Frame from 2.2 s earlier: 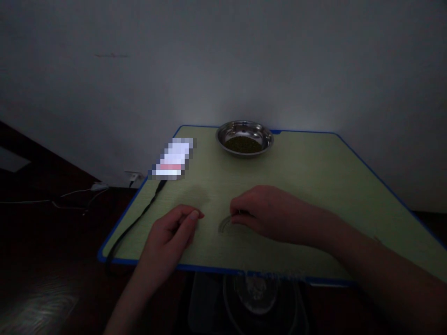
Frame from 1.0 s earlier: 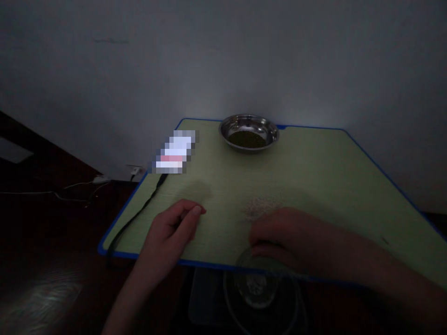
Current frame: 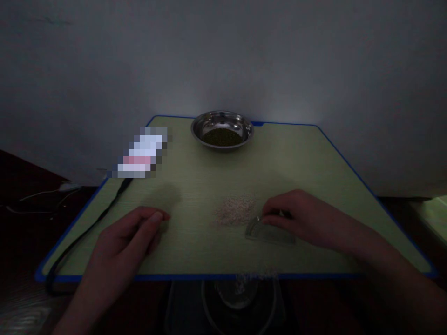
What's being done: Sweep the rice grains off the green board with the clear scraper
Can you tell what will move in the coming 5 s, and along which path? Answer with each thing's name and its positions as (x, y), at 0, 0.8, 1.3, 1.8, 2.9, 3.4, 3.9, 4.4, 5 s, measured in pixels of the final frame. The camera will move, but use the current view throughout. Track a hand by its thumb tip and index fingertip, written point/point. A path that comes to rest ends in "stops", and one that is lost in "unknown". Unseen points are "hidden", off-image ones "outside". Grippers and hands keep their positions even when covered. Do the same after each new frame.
clear semicircular plastic scraper: (270, 229) (258, 257) (258, 263) (289, 180) (265, 232) (237, 238) (239, 254) (244, 263) (270, 238)
right hand: (263, 220)/(268, 227) (253, 246)/(262, 256) (258, 251)/(267, 261) (285, 171)/(291, 180) (258, 220)/(261, 227) (234, 231)/(237, 235) (234, 245)/(238, 251) (239, 254)/(246, 263) (266, 227)/(267, 235)

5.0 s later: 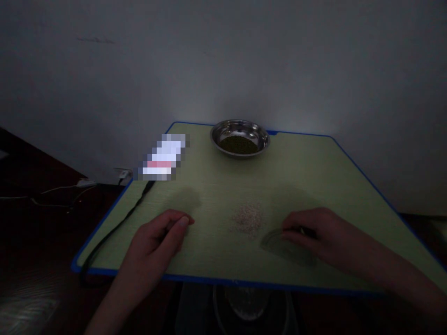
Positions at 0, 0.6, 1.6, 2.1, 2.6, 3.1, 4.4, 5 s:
clear semicircular plastic scraper: (288, 247) (248, 232) (257, 255) (219, 190) (252, 223) (253, 180) (268, 224) (249, 227)
pile of white rice grains: (248, 219) (248, 219) (248, 219) (248, 219) (250, 224) (258, 222) (255, 229) (252, 238)
right hand: (284, 235)/(284, 244) (250, 226)/(252, 230) (256, 245)/(262, 253) (227, 189)/(228, 194) (263, 231)/(251, 242) (261, 179)/(253, 180) (270, 221)/(261, 220) (246, 222)/(241, 225)

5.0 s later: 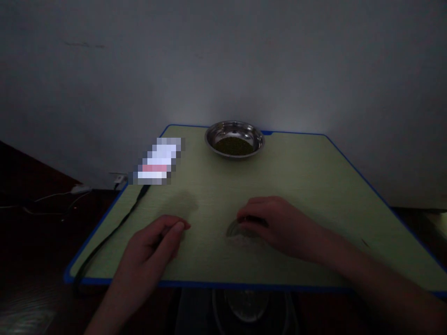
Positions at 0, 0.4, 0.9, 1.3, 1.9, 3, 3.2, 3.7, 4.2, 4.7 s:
clear semicircular plastic scraper: (246, 229) (255, 247) (258, 263) (259, 271) (259, 278) (287, 260) (285, 266) (265, 246) (232, 222) (230, 253)
pile of white rice grains: (249, 239) (249, 257) (256, 279) (252, 224) stops
right hand: (242, 224)/(237, 227) (250, 242)/(246, 247) (251, 256)/(251, 266) (252, 264)/(252, 272) (253, 273)/(252, 283) (281, 247)/(276, 253) (278, 255)/(273, 262) (262, 235)/(258, 240) (227, 214)/(232, 215) (219, 249)/(225, 247)

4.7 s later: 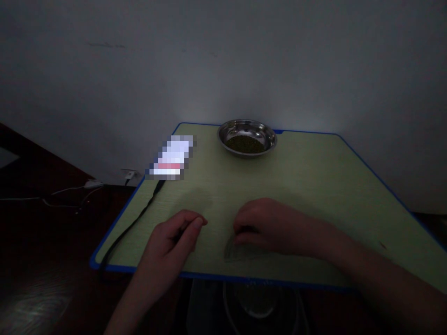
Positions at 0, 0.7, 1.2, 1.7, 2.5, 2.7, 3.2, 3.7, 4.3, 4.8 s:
clear semicircular plastic scraper: (244, 248) (263, 276) (314, 205) (256, 200) (234, 244) (256, 229) (286, 178) (278, 203) (277, 223) (280, 247)
pile of white rice grains: (270, 219) (270, 219) (270, 219) (270, 219) (270, 219) (270, 219) (270, 219) (270, 219) (291, 236) (293, 261)
left hand: (203, 220)/(207, 229) (202, 221)/(205, 229) (203, 221)/(205, 229) (204, 218)/(205, 228) (203, 219)/(205, 228) (203, 219)/(205, 227) (203, 219)/(204, 227) (200, 219)/(197, 226) (202, 220)/(199, 228) (200, 215)/(198, 224)
right hand: (235, 243)/(239, 242) (255, 269)/(260, 272) (311, 192)/(318, 204) (248, 193)/(250, 195) (231, 238)/(231, 236) (251, 230)/(250, 229) (281, 170)/(280, 174) (271, 192)/(272, 197) (267, 213)/(271, 216) (268, 238)/(272, 240)

